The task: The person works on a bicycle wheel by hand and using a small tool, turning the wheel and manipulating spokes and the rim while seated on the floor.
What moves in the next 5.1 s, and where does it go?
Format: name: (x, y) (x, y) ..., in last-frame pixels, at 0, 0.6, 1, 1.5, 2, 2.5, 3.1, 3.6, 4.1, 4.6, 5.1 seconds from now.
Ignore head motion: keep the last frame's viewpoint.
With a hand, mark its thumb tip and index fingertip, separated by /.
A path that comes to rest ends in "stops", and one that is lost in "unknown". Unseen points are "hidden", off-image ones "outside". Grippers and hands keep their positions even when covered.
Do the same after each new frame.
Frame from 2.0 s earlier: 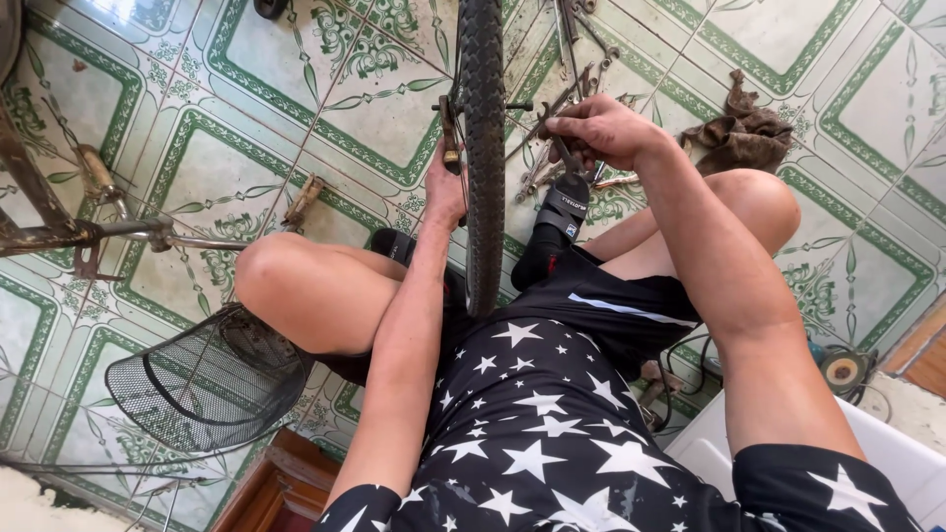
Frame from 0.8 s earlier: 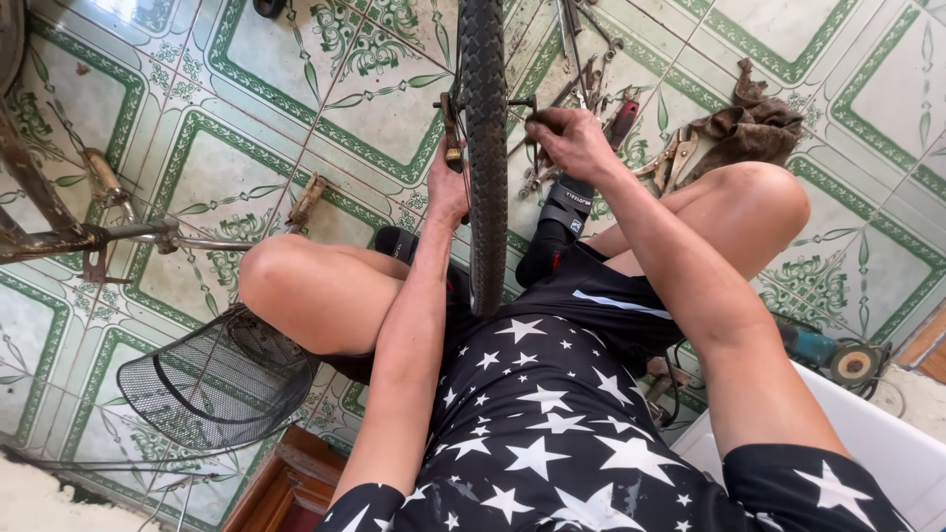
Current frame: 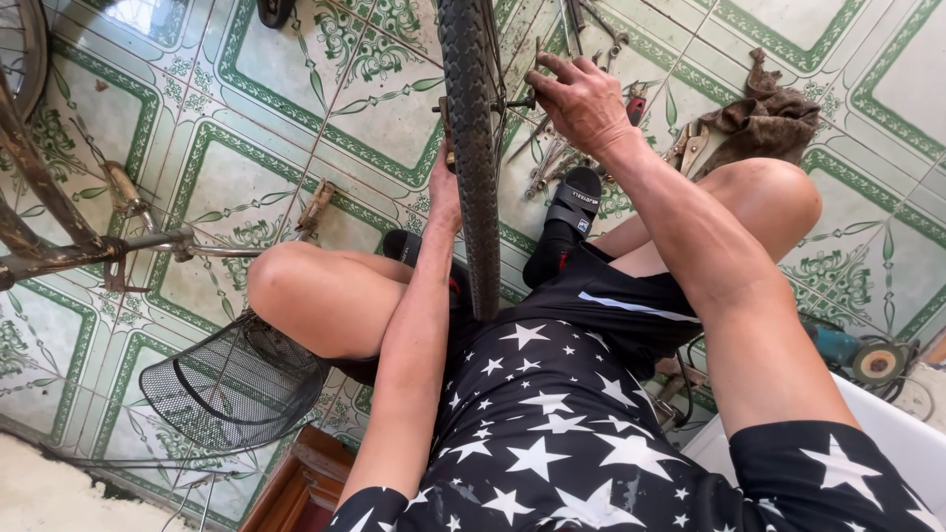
small dark metal wrench: (535, 74) (549, 124) (534, 127) (536, 128) (536, 116) (536, 98) (541, 89) (549, 134) (542, 137) (540, 111) (542, 100)
left hand: (479, 159)/(454, 136) (487, 161)/(460, 135) (478, 154)/(459, 134) (480, 149)/(458, 132) (490, 159)/(457, 132) (484, 158)/(451, 132) (449, 145)/(463, 150) (489, 164)/(458, 136) (482, 156)/(464, 136) (491, 155)/(466, 135) (496, 162)/(464, 134)
right hand: (536, 94)/(529, 78) (543, 115)/(546, 123) (537, 114)/(538, 129) (530, 121)/(534, 132) (533, 120)/(529, 116) (536, 99)/(524, 80) (541, 92)/(539, 76) (544, 122)/(543, 136) (536, 119)/(541, 132) (540, 117)/(550, 116) (541, 106)/(535, 87)

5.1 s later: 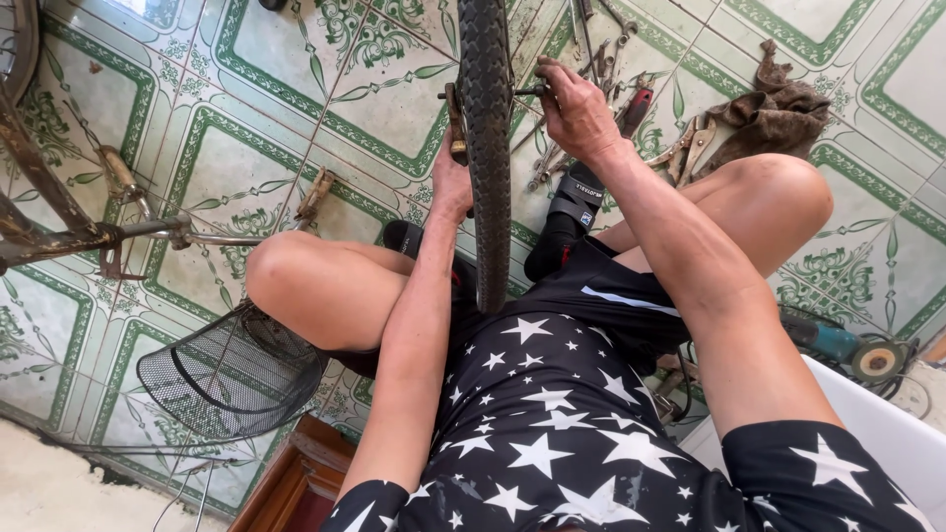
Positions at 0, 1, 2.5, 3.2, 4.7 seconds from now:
bicycle wheel with black tire: (486, 100) (479, 97) (504, 61) (524, 39) (492, 74)
small dark metal wrench: (545, 86) (566, 83) (200, 358) hidden hidden
rusty bicycle fork: (455, 121) (451, 119) (442, 39) (491, 15) (121, 329)
left hand: (497, 150)/(464, 121) (485, 146)/(457, 119) (525, 101)/(502, 68) (509, 103)/(489, 75) (170, 336)/(152, 325)
right hand: (544, 93)/(539, 73) (550, 77)/(551, 94) (210, 375)/(220, 347) outside (499, 188)/(503, 186)

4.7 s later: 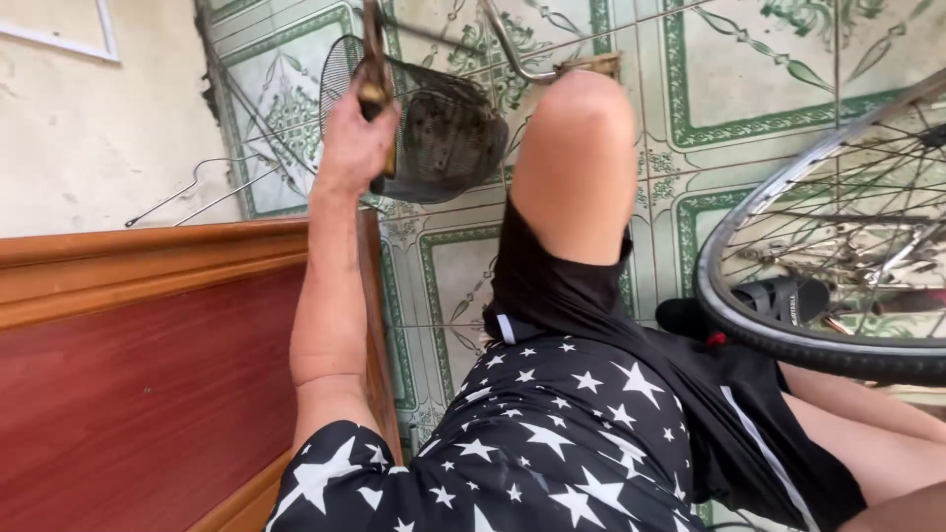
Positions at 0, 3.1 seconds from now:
bicycle wheel with black tire: (909, 163) (898, 105)
left hand: (396, 103)/(391, 81) outside
right hand: (767, 257)/(770, 258) (927, 254)/(930, 255)

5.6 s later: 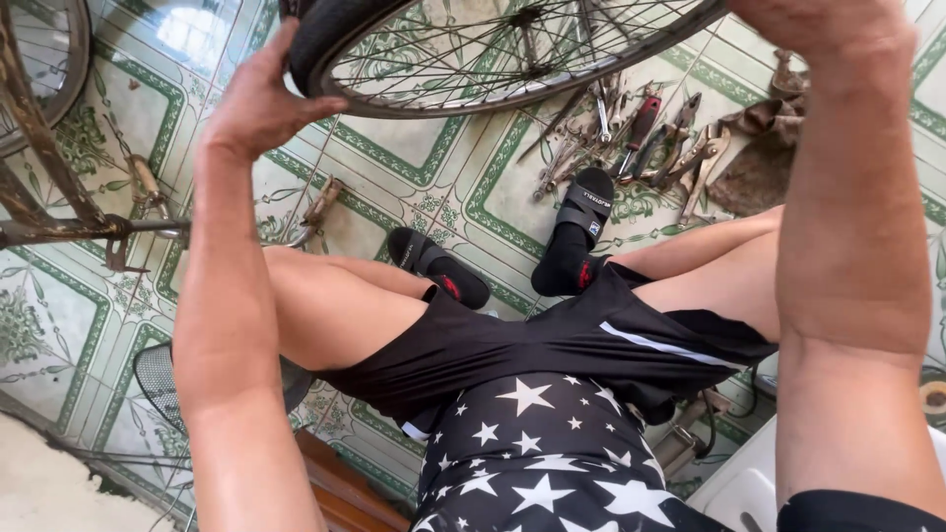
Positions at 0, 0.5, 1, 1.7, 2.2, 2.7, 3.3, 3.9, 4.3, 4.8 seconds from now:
bicycle wheel with black tire: (525, 21) (515, 42) (500, 27) (480, 59) (469, 84) (461, 80) (415, 111) (429, 88) (427, 85) (425, 97)
left hand: (347, 96)/(321, 16) (334, 82)/(320, 38) outside (425, 21)/outside (480, 185)/(441, 149) (356, 72)/(316, 18) (309, 66)/(279, 46) (323, 56)/(289, 13) (324, 55)/(291, 10) (321, 57)/(304, 52)

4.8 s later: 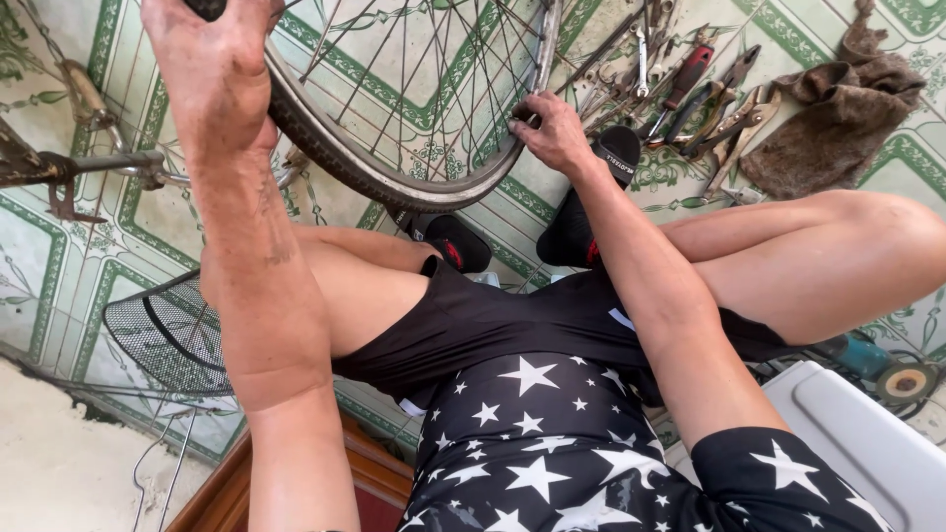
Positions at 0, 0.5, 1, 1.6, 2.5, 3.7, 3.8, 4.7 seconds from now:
left hand: outside (259, 25)/outside (265, 6)/outside outside outside stops

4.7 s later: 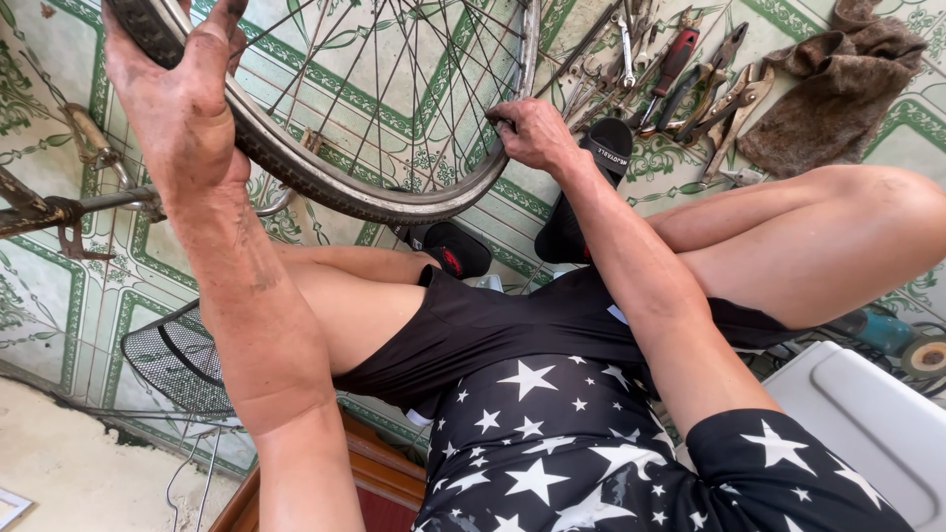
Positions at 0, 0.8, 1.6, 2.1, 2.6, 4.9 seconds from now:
bicycle wheel with black tire: (377, 37) outside outside outside outside hidden
right hand: (502, 124)/(490, 112) (500, 119)/(501, 105) (501, 122)/(499, 113) (500, 123)/(498, 116) (500, 119)/(496, 110) (319, 229)/(308, 214)

